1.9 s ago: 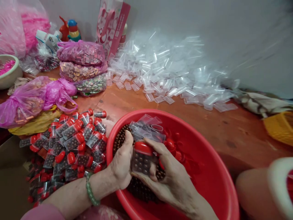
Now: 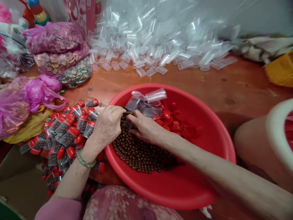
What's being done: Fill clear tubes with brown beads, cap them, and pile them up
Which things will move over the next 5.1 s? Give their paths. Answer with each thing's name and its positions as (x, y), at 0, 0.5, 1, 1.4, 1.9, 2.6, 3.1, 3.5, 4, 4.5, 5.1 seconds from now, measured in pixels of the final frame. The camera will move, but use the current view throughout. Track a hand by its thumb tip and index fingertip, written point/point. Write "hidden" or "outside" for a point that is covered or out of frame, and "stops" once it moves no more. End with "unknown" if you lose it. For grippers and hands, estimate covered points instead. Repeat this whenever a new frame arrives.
clear plastic tube: (130, 125) (131, 137) (133, 151) (133, 154) (132, 159) (145, 149) (145, 142) (148, 148) (144, 149) (134, 129) (133, 132)
left hand: (121, 114)/(127, 114) (122, 115)/(127, 115) (126, 128)/(130, 130) (128, 130)/(129, 130) (129, 131)/(131, 129) (152, 154)/(160, 147) (154, 152)/(157, 145) (158, 157)/(160, 149) (156, 157)/(157, 156) (146, 132)/(144, 127) (146, 135)/(144, 131)
right hand: (131, 129)/(128, 122) (133, 149)/(121, 143) (136, 158)/(123, 151) (143, 164)/(121, 157) (135, 163)/(121, 154) (150, 161)/(140, 160) (160, 151)/(148, 139) (167, 153)/(160, 143) (151, 158)/(152, 154) (173, 137)/(172, 138) (165, 138)/(161, 138)

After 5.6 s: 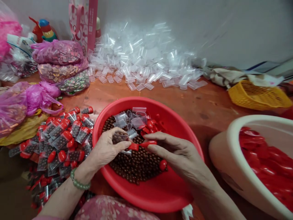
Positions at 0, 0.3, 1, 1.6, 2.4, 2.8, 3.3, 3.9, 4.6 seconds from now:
clear plastic tube: (120, 138) (118, 138) (117, 136) (148, 164) (140, 167) hidden hidden hidden hidden
red plastic cap: (149, 144) (148, 131) (144, 139) (157, 158) (140, 155) hidden hidden hidden hidden
clear plastic tube: hidden hidden hidden hidden hidden hidden hidden (138, 128) (137, 142)
left hand: (134, 143)/(131, 140) (135, 144)/(130, 139) (132, 138)/(126, 133) (166, 177)/(159, 177) (161, 177)/(151, 176) (129, 150)/(137, 153) unknown
right hand: (147, 145)/(144, 138) (145, 135)/(144, 129) (144, 142)/(135, 131) (159, 163)/(159, 160) (136, 173)/(135, 150) (137, 178)/(134, 158) (136, 157)/(129, 138) (140, 131)/(142, 131) (139, 160)/(141, 161)

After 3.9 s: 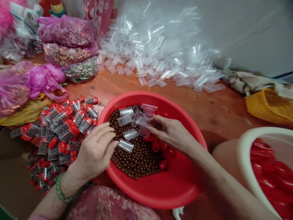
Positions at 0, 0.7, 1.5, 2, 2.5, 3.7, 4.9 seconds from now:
clear plastic tube: (143, 123) (140, 137) (136, 158) (134, 153) (137, 151) (129, 139) (128, 138)
red plastic cap: hidden hidden hidden hidden hidden (164, 135) (146, 145)
left hand: (113, 142)/(116, 136) (123, 143)/(122, 146) (134, 160)/(137, 159) (138, 159)/(145, 154) (140, 156)/(146, 152) (136, 144)/(141, 141) (144, 144)/(138, 140)
right hand: (145, 127)/(146, 127) (138, 155)/(140, 156) (130, 151)/(128, 150) (140, 149)/(136, 149) (152, 138)/(147, 140) (162, 139)/(162, 141) (148, 152)/(147, 154)

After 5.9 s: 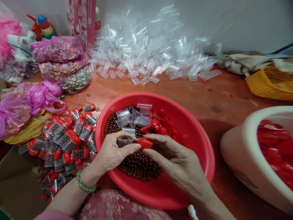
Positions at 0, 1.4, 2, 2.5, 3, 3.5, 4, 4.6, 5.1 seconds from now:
clear plastic tube: (125, 142) (126, 145) (123, 145) (116, 143) (49, 151) hidden hidden hidden hidden
red plastic cap: (145, 144) (128, 138) (124, 138) (119, 131) (53, 144) (57, 144) stops
clear plastic tube: hidden hidden hidden hidden (119, 139) (131, 135) (134, 149) (135, 154) (135, 158)
left hand: (143, 146)/(139, 144) (147, 152)/(138, 156) (142, 154)/(139, 156) (113, 121)/(130, 137) (61, 147)/(59, 138) (97, 143)/(96, 136) (117, 141)/(122, 142) (118, 140)/(122, 141) (120, 140)/(123, 141)
right hand: (145, 150)/(143, 138) (127, 152)/(127, 136) (123, 151)/(120, 133) (122, 150)/(121, 121) (123, 142)/(121, 139) (137, 141)/(131, 137) (139, 151)/(129, 144) (122, 142)/(122, 138) (134, 165)/(136, 163)

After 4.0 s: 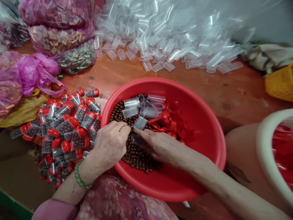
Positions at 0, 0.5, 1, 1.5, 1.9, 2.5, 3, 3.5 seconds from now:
clear plastic tube: (138, 140) (138, 145) (138, 149) (147, 157) (145, 149) (151, 150) (148, 141) (147, 143)
left hand: (124, 131)/(128, 133) (126, 131)/(129, 132) (127, 130)/(129, 132) (141, 163)/(140, 154) (151, 156)/(158, 153) (157, 155)/(158, 151) (155, 147)/(157, 142) (153, 151)/(157, 145)
right hand: (143, 142)/(132, 135) (127, 132)/(126, 128) (136, 155)/(139, 154) (135, 148)/(140, 153) (140, 144)/(144, 151) (160, 139)/(152, 140) (159, 146)/(152, 142) (159, 156)/(160, 143)

